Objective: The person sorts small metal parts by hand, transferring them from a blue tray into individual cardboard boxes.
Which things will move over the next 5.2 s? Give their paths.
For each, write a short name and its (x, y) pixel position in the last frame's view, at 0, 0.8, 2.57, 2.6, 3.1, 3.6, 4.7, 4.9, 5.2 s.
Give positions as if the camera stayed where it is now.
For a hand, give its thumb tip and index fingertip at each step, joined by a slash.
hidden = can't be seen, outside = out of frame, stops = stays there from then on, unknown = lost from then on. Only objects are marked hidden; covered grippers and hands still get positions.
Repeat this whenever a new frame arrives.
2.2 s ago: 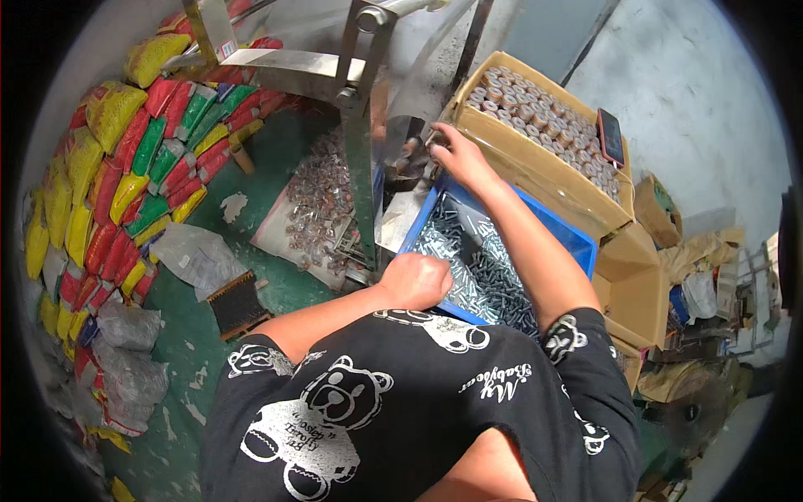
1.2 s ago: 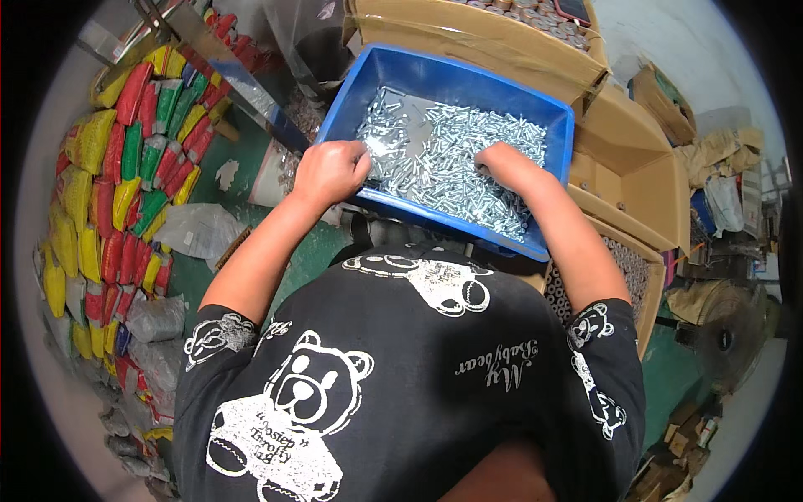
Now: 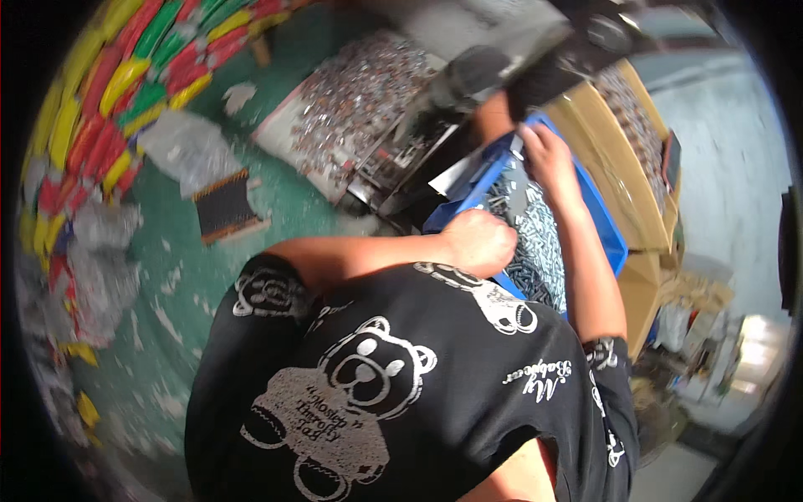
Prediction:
handful of round metal rollers: hidden (576, 374) (672, 259) (674, 241) (642, 138) (542, 133) hidden hidden hidden
small bunch of silver screws: hidden hidden hidden hidden hidden hidden (560, 233) (577, 230) (514, 159)
left hand: (505, 252)/(490, 249) (490, 223)/(473, 216) (482, 237)/(469, 241) (483, 237)/(469, 241) (498, 247)/(483, 247) (497, 237)/(480, 237) (489, 224)/(473, 219) (495, 229)/(479, 227) (503, 240)/(488, 240)
right hand: (523, 127)/(519, 135) (572, 370)/(577, 368) (670, 249)/(660, 245) (674, 232)/(662, 229) (635, 132)/(641, 144) (543, 141)/(544, 125) (556, 241)/(555, 237) (582, 213)/(574, 213) (515, 170)/(515, 165)

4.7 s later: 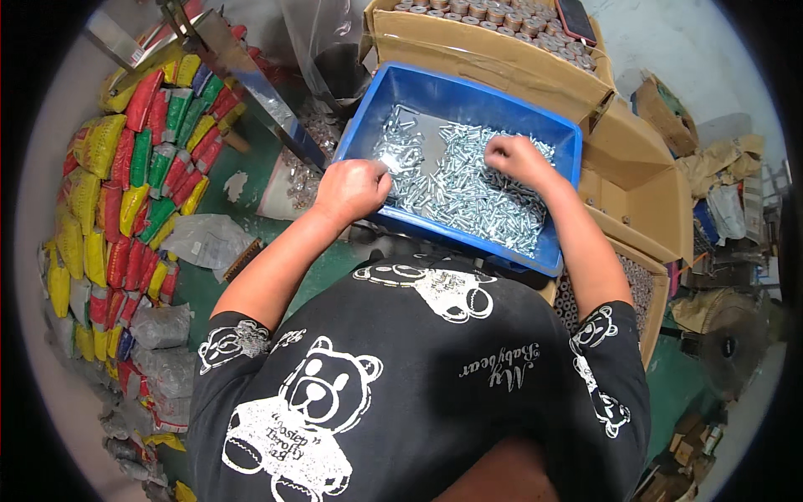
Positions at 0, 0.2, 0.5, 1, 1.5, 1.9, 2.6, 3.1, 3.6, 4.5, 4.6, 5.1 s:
small bunch of silver screws: (494, 153) (501, 139) (422, 117) (447, 119) (366, 66) hidden hidden hidden hidden hidden hidden hidden
handful of round metal rollers: hidden hidden hidden hidden hidden hidden (614, 261) (599, 155) (570, 116) (470, 26) (393, 52) hidden
left hand: (385, 176)/(375, 181) (392, 177)/(381, 184) (402, 182)/(393, 190) (417, 190)/(413, 193) (404, 190)/(393, 197) (385, 180)/(375, 184) (376, 180)/(368, 184) (367, 183)/(360, 191) (377, 190)/(372, 195) (397, 191)/(386, 198) (399, 187)/(389, 195) (394, 181)/(385, 191)
right hand: (494, 162)/(493, 161) (493, 119)/(489, 125) (427, 126)/(427, 122) (444, 112)/(449, 112) (362, 65)/(366, 55) (589, 201)/(582, 190) (599, 258)/(609, 258) (605, 157)/(602, 157) (555, 162)/(553, 163) (461, 34)/(474, 33) (395, 49)/(411, 48) (488, 183)/(483, 166)

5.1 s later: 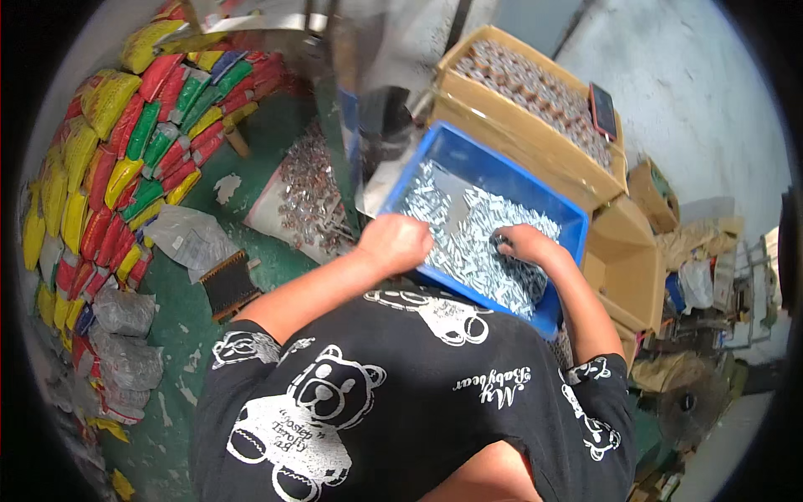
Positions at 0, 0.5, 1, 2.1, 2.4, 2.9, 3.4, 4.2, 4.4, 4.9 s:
small bunch of silver screws: (498, 241) (493, 254) (527, 209) (445, 133) (427, 107) hidden hidden hidden hidden hidden
handful of round metal rollers: hidden hidden hidden hidden hidden hidden (594, 342) (586, 213) hidden hidden
left hand: (427, 235)/(414, 242) (420, 228)/(407, 228) (424, 232)/(411, 236) (436, 247)/(426, 251) (438, 247)/(422, 252) (417, 227)/(401, 230) (412, 228)/(396, 231) (396, 232)/(383, 240) (395, 234)/(387, 241) (391, 237)/(385, 243)
right hand: (499, 248)/(496, 231) (495, 269)/(494, 257) (525, 194)/(516, 194) (434, 131)/(450, 138) (431, 107)/(435, 101) (600, 329)/(603, 328) (584, 345)/(591, 341) (581, 213)/(576, 210) (557, 223)/(557, 222) (534, 224)/(532, 224)

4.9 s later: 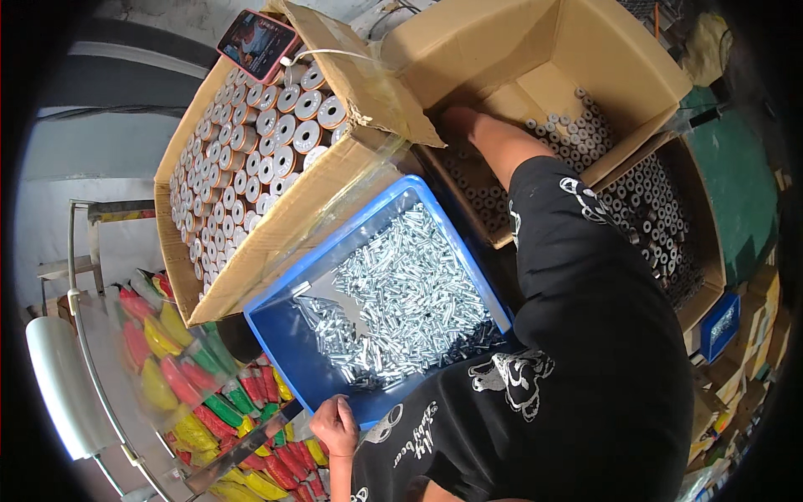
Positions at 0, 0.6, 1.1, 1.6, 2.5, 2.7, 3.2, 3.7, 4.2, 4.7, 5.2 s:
handful of round metal rollers: hidden hidden hidden hidden (264, 109) (250, 119) (213, 149) (274, 308) hidden hidden hidden
left hand: (340, 402)/(345, 403) (340, 402)/(346, 404) (341, 401)/(346, 403) (341, 404)/(346, 406) (352, 390)/(355, 398) (368, 386)/(368, 389) (366, 384)/(368, 378) (357, 384)/(361, 381) (331, 383)/(330, 381) (330, 387)/(330, 391) (349, 388)/(353, 390)
right hand: (440, 128)/(440, 129) (460, 157)/(462, 155) (489, 152)/(485, 151) (480, 136)/(486, 130) (254, 119)/(264, 98) (276, 95)/(278, 69) (205, 162)/(200, 137) (282, 315)/(265, 305) (418, 284)/(413, 278) (374, 282)/(375, 274) (344, 257)/(351, 257)

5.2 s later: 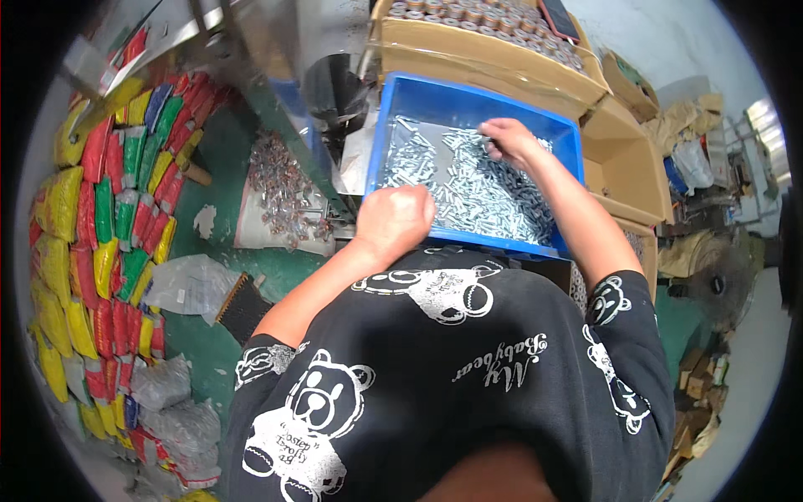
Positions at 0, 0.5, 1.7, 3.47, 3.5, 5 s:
small bunch of silver screws: (487, 142) (446, 128) hidden hidden hidden hidden
left hand: (428, 197)/(416, 206) (446, 213)/(438, 215) (413, 192)/(395, 199) (422, 208)/(409, 218) (425, 206)/(413, 216) (413, 193)/(401, 201)
right hand: (477, 128)/(473, 134) (441, 129)/(446, 130) (603, 268)/(604, 261) (560, 42)/(559, 34) (557, 48)/(559, 38) (500, 203)/(489, 181)

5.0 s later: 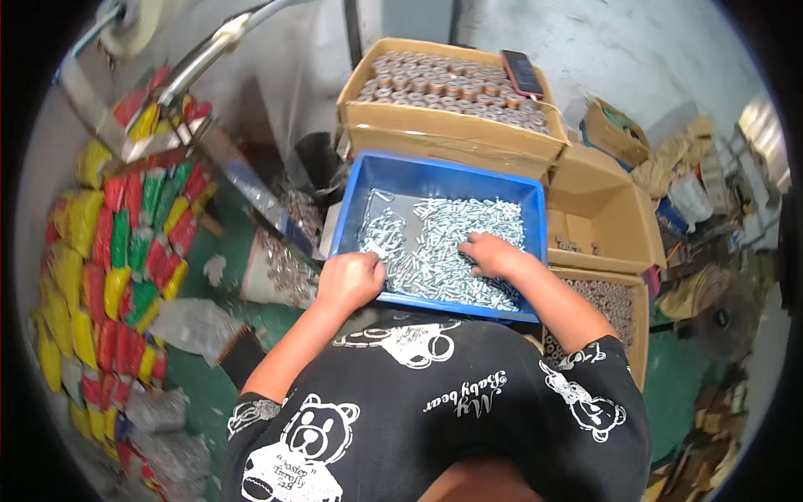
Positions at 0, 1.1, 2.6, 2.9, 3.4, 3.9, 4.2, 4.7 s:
left hand: (379, 266)/(370, 272) (383, 272)/(380, 270) (235, 380)/(239, 382) (232, 346)/(236, 346) (279, 364)/(283, 363) (370, 286)/(376, 277) (377, 273)/(376, 269) (386, 274)/(377, 278)
right hand: (475, 273)/(465, 251) (470, 256)/(467, 246) (456, 244)/(464, 244) (452, 249)/(461, 246) (436, 264)/(443, 263) (433, 251)/(425, 219) (429, 236)/(425, 224) (503, 250)/(497, 247)

